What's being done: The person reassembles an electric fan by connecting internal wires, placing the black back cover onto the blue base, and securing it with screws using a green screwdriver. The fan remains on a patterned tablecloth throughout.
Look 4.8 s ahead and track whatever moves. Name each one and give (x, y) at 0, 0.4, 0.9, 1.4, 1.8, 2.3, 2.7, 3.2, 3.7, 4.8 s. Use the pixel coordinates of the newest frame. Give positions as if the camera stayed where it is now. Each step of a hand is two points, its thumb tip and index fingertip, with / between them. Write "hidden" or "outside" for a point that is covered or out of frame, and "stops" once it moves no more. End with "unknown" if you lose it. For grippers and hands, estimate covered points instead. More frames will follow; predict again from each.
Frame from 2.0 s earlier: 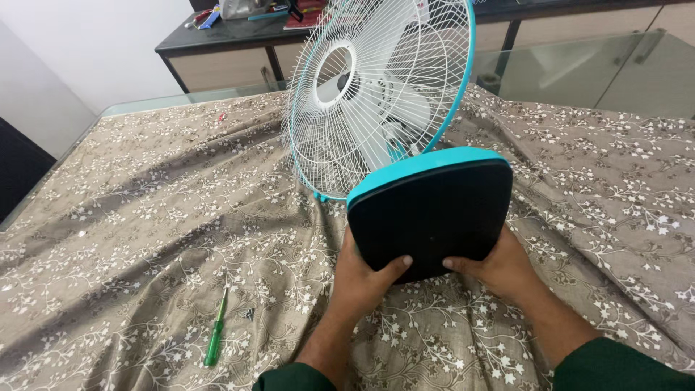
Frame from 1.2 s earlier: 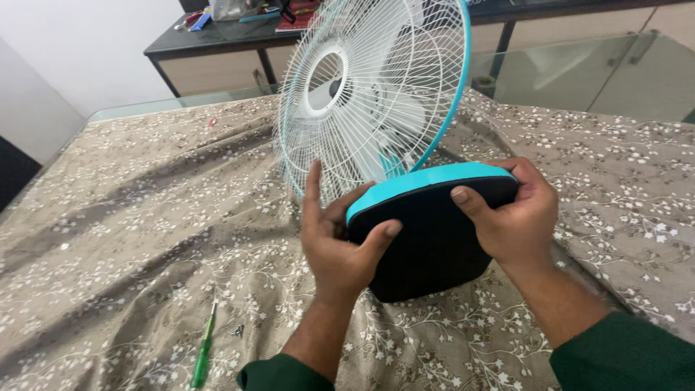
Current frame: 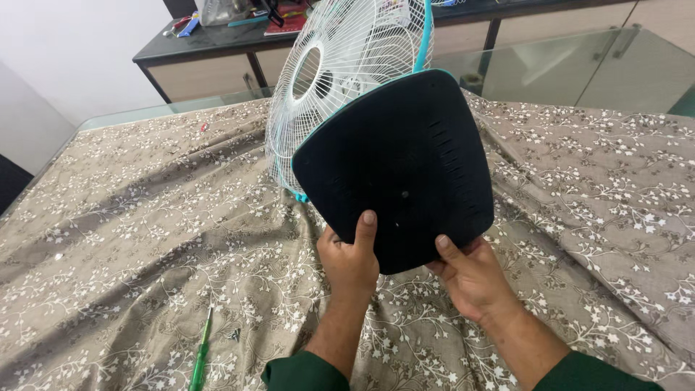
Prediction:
blue and white table fan: (364, 109) (362, 105) (357, 113) (371, 125) (373, 124) (367, 126) stops
black base cover: (395, 174) (397, 187) (396, 196) (426, 215) (432, 216) (424, 218) stops
left hand: (371, 214)/(371, 223) (400, 245)/(376, 231) (399, 260)/(382, 242) (407, 273)/(385, 247) (397, 280)/(380, 244) (395, 281)/(378, 244) (393, 290)/(376, 248) (232, 310)/(236, 296) (233, 330)/(239, 325) (414, 321)/(421, 309)
right hand: (440, 236)/(435, 224) (439, 239)/(434, 222) (437, 244)/(449, 214) (446, 242)/(465, 202) (447, 245)/(461, 209) (450, 244)/(513, 210) (400, 275)/(407, 270) (400, 273)/(407, 267) (400, 273)/(407, 266) (427, 260)/(410, 260)

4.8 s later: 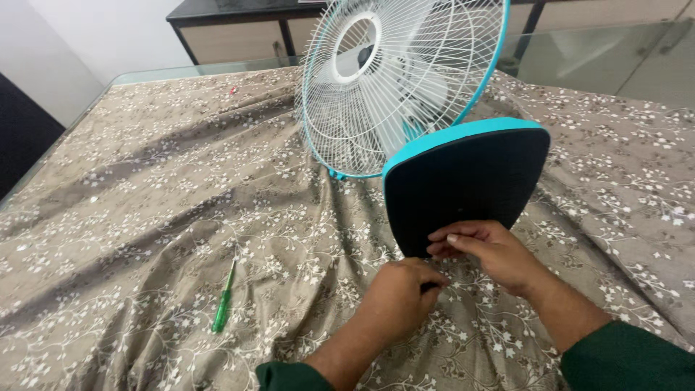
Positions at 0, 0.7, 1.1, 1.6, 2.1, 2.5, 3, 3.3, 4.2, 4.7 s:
small silver screw: hidden hidden hidden hidden hidden (447, 231) (424, 181) (405, 180) (400, 178) (397, 177)
left hand: (437, 293)/(445, 282) (413, 244)/(373, 215) (426, 240)/(408, 215) (428, 238)/(408, 218) (426, 238)/(401, 203) (420, 208)/(378, 138) (419, 198)/(401, 144) (413, 196)/(402, 141) (412, 194)/(401, 139) (413, 196)/(397, 139)
right hand: (452, 238)/(435, 237) (442, 245)/(427, 238) (445, 268)/(438, 254) (447, 303)/(447, 290) (451, 271)/(441, 251) (445, 233)/(450, 228) (425, 188)/(424, 177) (405, 192)/(409, 182) (393, 176)/(422, 182) (392, 184)/(430, 187)

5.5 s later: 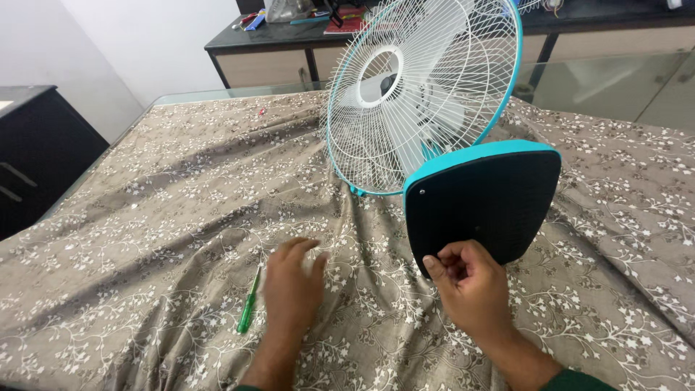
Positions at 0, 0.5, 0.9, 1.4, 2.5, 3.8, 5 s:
green screwdriver: (251, 300) (253, 278) (436, 249) (462, 231) (448, 217) (447, 228) (440, 230)
left hand: (326, 257)/(316, 244) (253, 281)/(250, 274) (426, 246)/(425, 237) (434, 202)/(419, 162) (424, 196)/(418, 166) (443, 227)/(414, 168) (429, 216)/(415, 168)
right hand: (426, 259)/(441, 259) (398, 305)/(409, 301) (433, 271)/(435, 238) (461, 246)/(461, 217) (455, 245)/(449, 214) (453, 217)/(446, 231) (444, 207)/(419, 224)

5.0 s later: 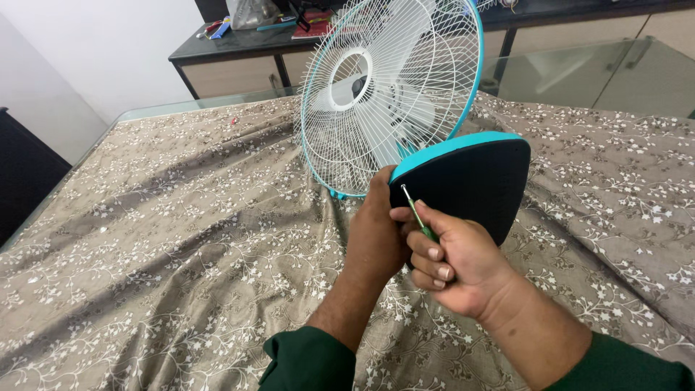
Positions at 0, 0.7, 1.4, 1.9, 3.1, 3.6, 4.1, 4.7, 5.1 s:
green screwdriver: (422, 225) (424, 235) (516, 274) (526, 277) (526, 277) (526, 277) (526, 277) (526, 278) (528, 295)
left hand: (411, 212)/(393, 166) (413, 210)/(392, 167) (430, 257)/(410, 232) (429, 258)/(417, 240) (414, 269)/(410, 235) (415, 267)/(412, 235) (417, 267)/(411, 237) (413, 276)/(409, 245) (414, 270)/(410, 239)
right hand: (425, 202)/(401, 221) (418, 207)/(399, 213) (505, 277)/(509, 270) (461, 303)/(452, 284) (424, 282)/(426, 279) (424, 274)/(429, 269) (426, 271)/(437, 271) (526, 286)/(541, 276) (525, 307)/(533, 295)

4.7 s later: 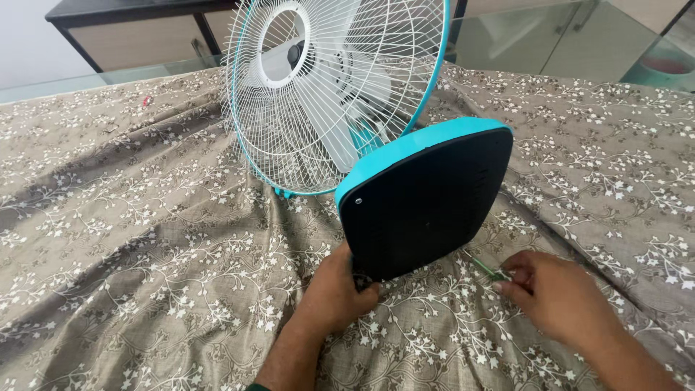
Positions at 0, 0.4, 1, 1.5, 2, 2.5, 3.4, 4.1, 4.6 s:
black base cover: (424, 204) (423, 201) (430, 200) (429, 200) (431, 198) (433, 200) (434, 199) stops
green screwdriver: (497, 276) (500, 296) (420, 307) (418, 309) (415, 305) (413, 305) (416, 303) (410, 300) (410, 300)
right hand: (498, 287)/(512, 271) (498, 311)/(505, 295) (421, 319)/(422, 303) (415, 316)/(416, 300) (397, 310)/(412, 303) (407, 309)/(416, 312) (404, 307)/(419, 301) (399, 303)/(412, 314) (397, 304)/(413, 303)

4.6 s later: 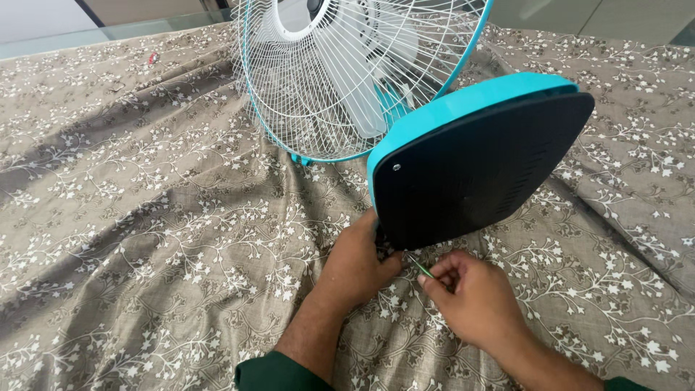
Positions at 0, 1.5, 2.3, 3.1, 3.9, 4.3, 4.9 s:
blue and white table fan: (382, 78) (381, 79) (382, 74) (385, 67) (388, 63) (392, 67) (385, 69)
black base cover: (474, 172) (469, 171) (466, 174) (460, 180) (458, 178) stops
green screwdriver: (432, 278) (435, 277) (442, 306) (513, 273) (512, 277) (512, 279) (428, 307)
left hand: (399, 256)/(393, 220) (413, 238)/(387, 218) (414, 242)/(397, 214) (414, 257)/(398, 215) (401, 262)/(388, 205) (396, 263)/(381, 199) (399, 258)/(390, 222)
right hand: (419, 281)/(435, 281) (412, 278)/(423, 279) (423, 278)/(416, 292) (497, 275)/(501, 255) (448, 276)/(442, 258) (508, 294)/(528, 275) (425, 296)/(411, 299)

